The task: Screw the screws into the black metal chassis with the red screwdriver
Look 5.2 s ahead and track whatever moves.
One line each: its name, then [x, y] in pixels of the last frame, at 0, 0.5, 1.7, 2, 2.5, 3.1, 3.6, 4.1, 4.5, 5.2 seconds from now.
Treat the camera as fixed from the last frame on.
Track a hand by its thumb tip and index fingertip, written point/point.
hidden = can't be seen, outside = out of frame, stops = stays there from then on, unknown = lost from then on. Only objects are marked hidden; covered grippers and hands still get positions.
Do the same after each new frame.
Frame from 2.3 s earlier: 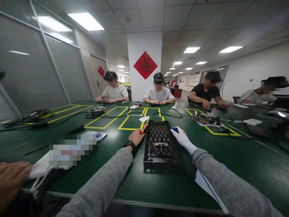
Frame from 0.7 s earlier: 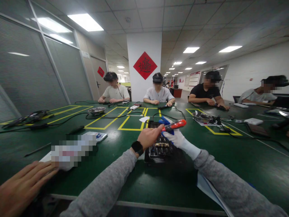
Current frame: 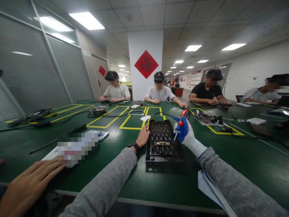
red screwdriver: [181, 122] [180, 127] [176, 130] stops
small circuit board: [163, 143] [163, 143] [163, 143] [161, 143] [162, 143] [163, 145] [160, 154] stops
left hand: [149, 131]/[150, 125] [149, 131]/[150, 126] [149, 132]/[154, 129] stops
right hand: [185, 117]/[175, 119] [178, 128]/[183, 132] [163, 137]/[162, 126] [162, 140]/[161, 138] [163, 140]/[162, 140] [165, 143]/[162, 140] [164, 154]/[159, 149] [163, 154]/[159, 150] [163, 155]/[161, 153] [163, 155]/[159, 152]

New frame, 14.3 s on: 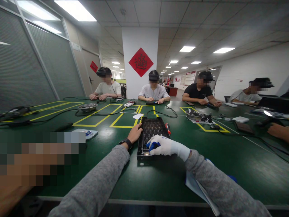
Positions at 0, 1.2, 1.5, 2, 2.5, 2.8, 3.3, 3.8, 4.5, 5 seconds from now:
left hand: [141, 129]/[142, 124] [141, 129]/[143, 124] [141, 129]/[142, 124] [141, 129]/[142, 124] [141, 129]/[143, 124] [141, 129]/[142, 124] [141, 129]/[143, 124] [142, 130]/[142, 124] [142, 128]/[144, 123] [149, 131]/[149, 131]
right hand: [151, 155]/[151, 153] [151, 155]/[151, 153] [151, 152]/[149, 149] [150, 153]/[150, 151] [152, 152]/[149, 149] [150, 152]/[148, 148] [153, 133]/[147, 133] [153, 126]/[154, 123] [147, 130]/[148, 132] [149, 130]/[152, 132]

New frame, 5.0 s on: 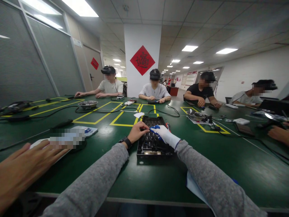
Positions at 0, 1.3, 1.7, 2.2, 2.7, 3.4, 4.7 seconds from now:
left hand: [150, 130]/[149, 130] [148, 128]/[148, 130] [144, 128]/[144, 124] [145, 129]/[145, 124] [144, 128]/[145, 125] [145, 128]/[145, 125] [143, 130]/[145, 125]
right hand: [150, 129]/[152, 131] [152, 128]/[152, 127] [145, 147]/[146, 148] [145, 150]/[145, 150] [144, 150]/[144, 149] [143, 150]/[144, 149] [167, 126]/[171, 123]

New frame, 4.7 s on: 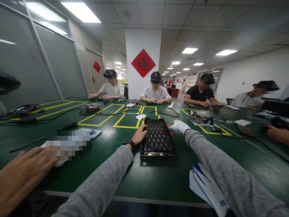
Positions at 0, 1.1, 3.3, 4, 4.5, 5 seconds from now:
red screwdriver: [170, 130] [155, 121] [156, 122] [157, 122] [156, 122] [155, 121]
left hand: [146, 132]/[148, 127] [155, 136]/[150, 145] [157, 144]/[152, 147] [157, 143]/[151, 146] stops
right hand: [170, 128]/[174, 125] [153, 123]/[150, 123] [153, 126]/[152, 129] [153, 127]/[153, 128] [154, 126]/[153, 127] [155, 124]/[150, 126]

